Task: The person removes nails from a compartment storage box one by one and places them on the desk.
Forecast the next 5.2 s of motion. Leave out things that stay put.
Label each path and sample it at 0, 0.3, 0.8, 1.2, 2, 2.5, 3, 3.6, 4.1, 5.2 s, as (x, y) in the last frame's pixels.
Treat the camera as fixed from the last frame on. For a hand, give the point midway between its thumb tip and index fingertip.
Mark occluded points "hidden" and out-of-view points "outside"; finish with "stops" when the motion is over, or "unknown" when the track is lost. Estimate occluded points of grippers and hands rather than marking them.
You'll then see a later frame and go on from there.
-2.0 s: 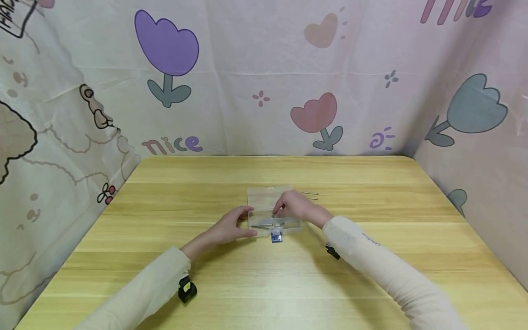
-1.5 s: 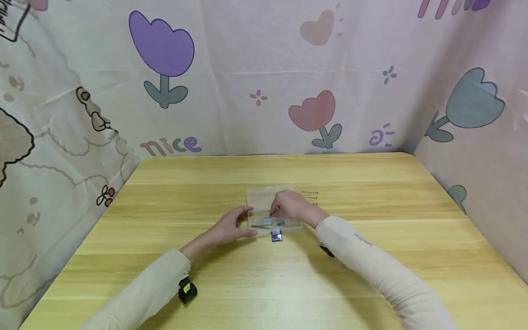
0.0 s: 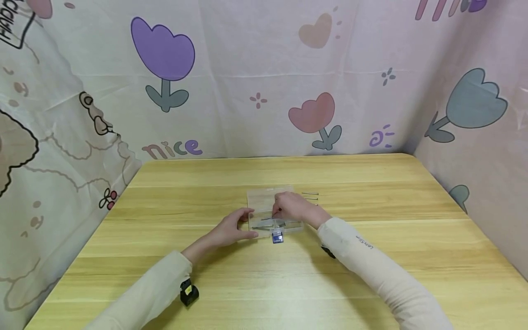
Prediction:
long silver nail: (268, 220) (268, 219) (266, 216) (272, 214) (297, 196) (314, 191) (326, 190) (329, 193) stops
right hand: (268, 220) (268, 219) (268, 218) (274, 214) (298, 197) (318, 191) (329, 191) (330, 194) stops

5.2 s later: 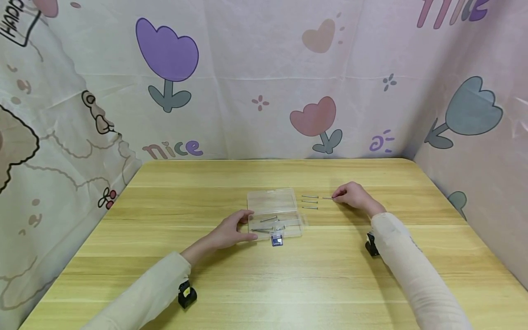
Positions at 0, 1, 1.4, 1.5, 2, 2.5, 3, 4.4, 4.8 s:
long silver nail: (269, 219) (269, 219) (269, 219) (269, 219) (269, 219) (269, 219) (269, 219) (284, 203) (310, 194)
right hand: (329, 200) (321, 195) (293, 206) (287, 210) (270, 220) (268, 222) (269, 222) (283, 207) (308, 196)

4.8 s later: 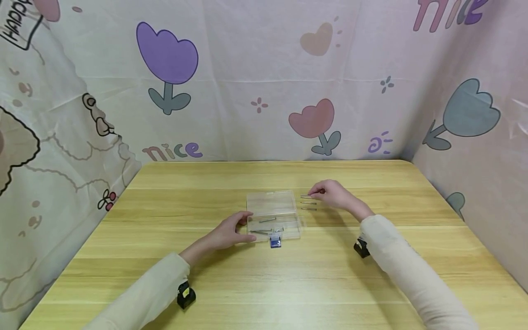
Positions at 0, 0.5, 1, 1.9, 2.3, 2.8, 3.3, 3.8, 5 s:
long silver nail: (309, 195) (327, 202) stops
right hand: (306, 197) (327, 204) stops

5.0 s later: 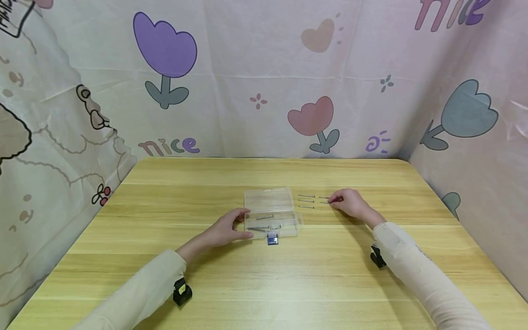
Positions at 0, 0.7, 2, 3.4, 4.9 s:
long silver nail: (265, 217) (265, 217) (265, 217) (266, 220) (306, 201)
right hand: (326, 204) (326, 204) (270, 215) (262, 220) (301, 199)

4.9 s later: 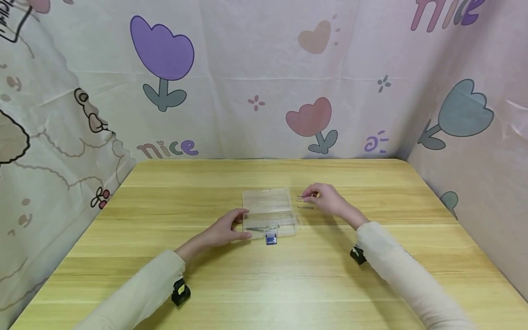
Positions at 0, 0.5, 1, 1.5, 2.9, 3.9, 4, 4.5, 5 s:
long silver nail: (304, 202) (319, 209) (325, 210) stops
right hand: (299, 200) (320, 211) (325, 212) (325, 211) (325, 211) (322, 203) (317, 205) (286, 224) (273, 228)

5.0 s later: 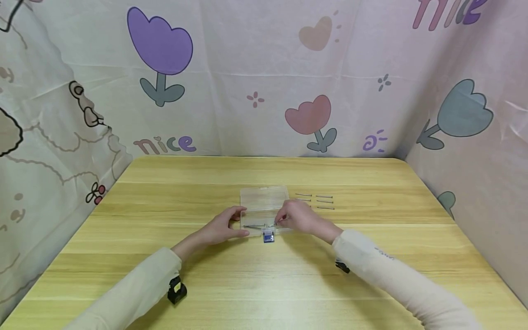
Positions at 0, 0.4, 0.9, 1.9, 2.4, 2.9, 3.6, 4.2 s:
small silver nail: hidden (272, 226) (272, 226) (276, 219) (297, 198) (328, 184) (342, 196) (342, 197)
right hand: (271, 226) (269, 229) (269, 230) (272, 219) (296, 199) (326, 185) (340, 197) (340, 198)

